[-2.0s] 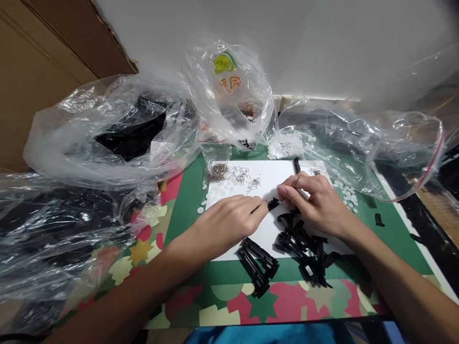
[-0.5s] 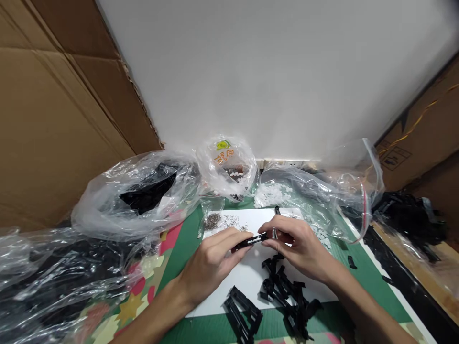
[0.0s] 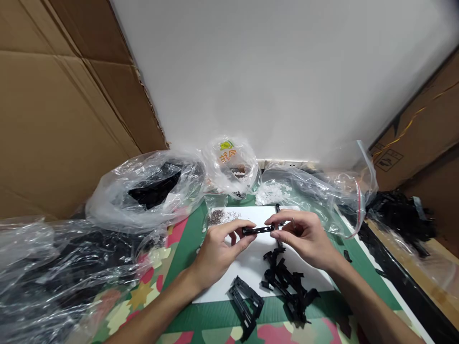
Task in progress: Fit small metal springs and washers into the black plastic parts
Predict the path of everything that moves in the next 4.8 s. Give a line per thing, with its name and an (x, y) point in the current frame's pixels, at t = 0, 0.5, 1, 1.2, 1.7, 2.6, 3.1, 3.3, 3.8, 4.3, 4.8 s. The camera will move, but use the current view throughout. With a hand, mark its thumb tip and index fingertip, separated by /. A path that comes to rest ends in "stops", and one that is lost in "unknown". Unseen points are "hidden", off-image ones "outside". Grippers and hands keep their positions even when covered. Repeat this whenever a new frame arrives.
long black plastic part: (263, 229) (343, 212) (407, 199) hidden hidden hidden hidden hidden hidden hidden hidden
long black plastic part: (280, 243) (280, 243) (280, 243) (280, 243) (280, 243) (256, 235) (247, 224) (246, 219) (242, 223) (254, 241) (251, 245)
left hand: (253, 236)/(256, 230) (246, 224)/(251, 226) (232, 207)/(235, 210) (234, 210)/(236, 211) (238, 213)/(241, 214) (258, 239)/(260, 227) (253, 232)/(235, 239) (252, 226)/(234, 236) (249, 228)/(252, 224) (255, 247)/(266, 236) (256, 251)/(263, 238)

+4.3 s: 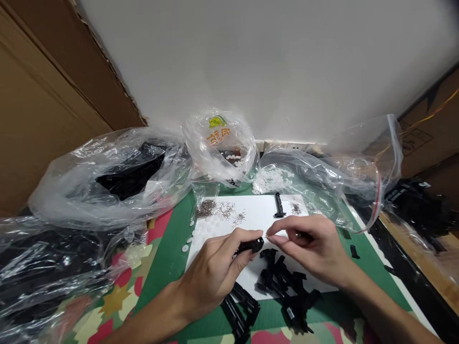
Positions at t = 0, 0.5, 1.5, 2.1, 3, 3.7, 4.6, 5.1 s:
long black plastic part: (246, 247) (243, 252) (244, 257) (261, 268) (259, 270) hidden (236, 279) (248, 257)
left hand: (249, 250)/(261, 236) (249, 253)/(258, 239) (251, 259)/(263, 246) (258, 292)/(274, 292) (264, 300)/(278, 295) (260, 310)/(277, 301) (248, 290)/(259, 253) (247, 260)/(252, 242)
right hand: (275, 234)/(271, 238) (270, 244)/(262, 244) (272, 254)/(266, 255) (238, 233)/(231, 229) (219, 230)/(214, 228) (225, 235)/(224, 240) (260, 236)/(264, 242) (262, 262)/(264, 260)

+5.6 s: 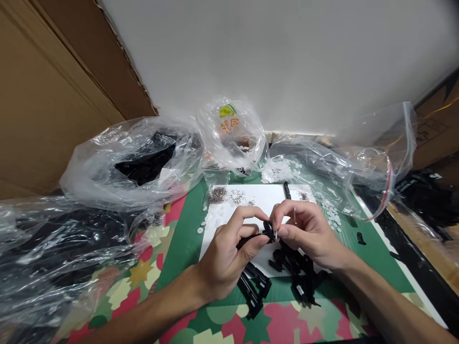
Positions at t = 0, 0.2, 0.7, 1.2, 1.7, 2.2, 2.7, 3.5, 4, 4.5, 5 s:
long black plastic part: (260, 234) (259, 233) (260, 234) (234, 216) (244, 218) (254, 223) (248, 220) (246, 221) (254, 238) (257, 233) (259, 232)
small black plastic cap: (361, 239) (361, 239) (361, 239) (361, 239) (361, 239) (362, 230) (295, 231) (260, 225) (260, 233) (264, 233) (264, 229)
small white plastic washer: (276, 234) (274, 232) (271, 228) (241, 201) (247, 207) (258, 215) (251, 215) hidden hidden hidden hidden
left hand: (263, 237)/(265, 224) (261, 233)/(265, 222) (260, 221)/(265, 219) (238, 192)/(243, 219) (247, 203)/(246, 227) (256, 207)/(260, 226) (264, 217)/(266, 222) (257, 217)/(257, 230) (256, 222)/(264, 240) (257, 219)/(274, 217) (260, 219)/(261, 221)
right hand: (274, 231)/(276, 232) (271, 228)/(274, 231) (270, 224)/(276, 225) (309, 182)/(308, 191) (360, 235)/(363, 230) (358, 229)/(359, 233) (300, 234)/(299, 241) (284, 238)/(261, 231) (284, 238)/(262, 239) (283, 245)/(267, 238) (274, 237)/(266, 241)

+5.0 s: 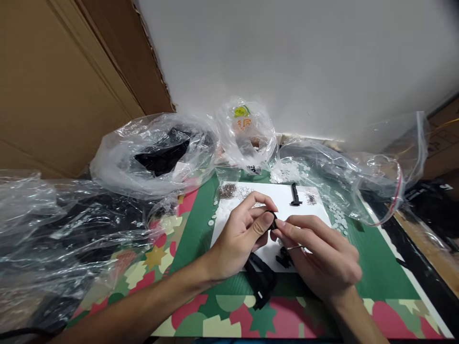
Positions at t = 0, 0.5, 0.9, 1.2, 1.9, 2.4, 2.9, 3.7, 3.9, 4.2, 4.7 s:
long black plastic part: (271, 224) (266, 226) (267, 219) (262, 213) (266, 225) (266, 199) (270, 210) stops
left hand: (274, 211)/(273, 214) (278, 207)/(288, 219) (271, 202)/(284, 210) (263, 196)/(274, 193) (281, 226)/(280, 201) (260, 187)/(263, 187) (276, 215)/(272, 206) (269, 220)/(270, 214) (268, 220)/(270, 216) (268, 220)/(273, 215) (273, 218)/(269, 212)
right hand: (285, 230)/(278, 232) (277, 230)/(274, 222) (280, 222)/(276, 212) (275, 208)/(277, 218) (282, 220)/(286, 233) (315, 184)/(315, 195) (317, 197)/(314, 200) (318, 194)/(319, 200) (320, 195)/(320, 201) stops

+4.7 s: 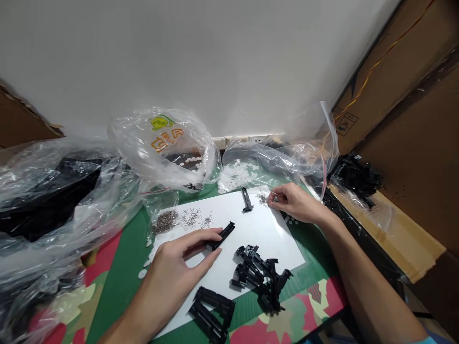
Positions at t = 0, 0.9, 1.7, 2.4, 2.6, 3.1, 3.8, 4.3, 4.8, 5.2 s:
long black plastic part: (222, 236) (219, 238) (206, 241) (212, 254) (213, 254) (205, 289) (214, 288) (215, 290) (219, 281) (214, 282)
left hand: (221, 249)/(220, 240) (218, 247)/(219, 240) (207, 243)/(216, 243) (219, 251)/(227, 252) (218, 253)/(226, 244) (204, 243)/(214, 226) (213, 247)/(221, 225) (214, 249)/(222, 228) (212, 244)/(216, 225) (205, 244)/(212, 224)
right hand: (271, 203)/(274, 209) (268, 205)/(273, 210) (231, 235)/(237, 238) (230, 245)/(228, 248) (231, 246)/(228, 250) (222, 262)/(223, 267) (226, 263)/(238, 271) (228, 264)/(242, 275) (224, 252)/(222, 263) (223, 253)/(215, 254)

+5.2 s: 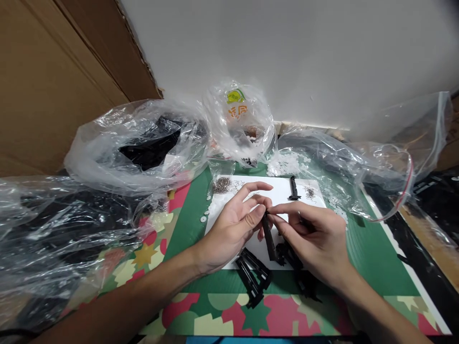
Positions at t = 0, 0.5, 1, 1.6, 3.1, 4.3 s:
long black plastic part: (269, 237) (269, 239) (269, 242) (277, 240) (274, 204) (267, 216)
left hand: (269, 204)/(271, 190) (269, 206)/(275, 195) (274, 210)/(278, 202) (272, 213)/(268, 211) (270, 217)/(274, 200) (261, 218)/(262, 223)
right hand: (278, 217)/(270, 216) (280, 220)/(270, 216) (281, 224)/(277, 224) (281, 227)/(286, 238) (290, 206)/(284, 204) (273, 202)/(275, 219)

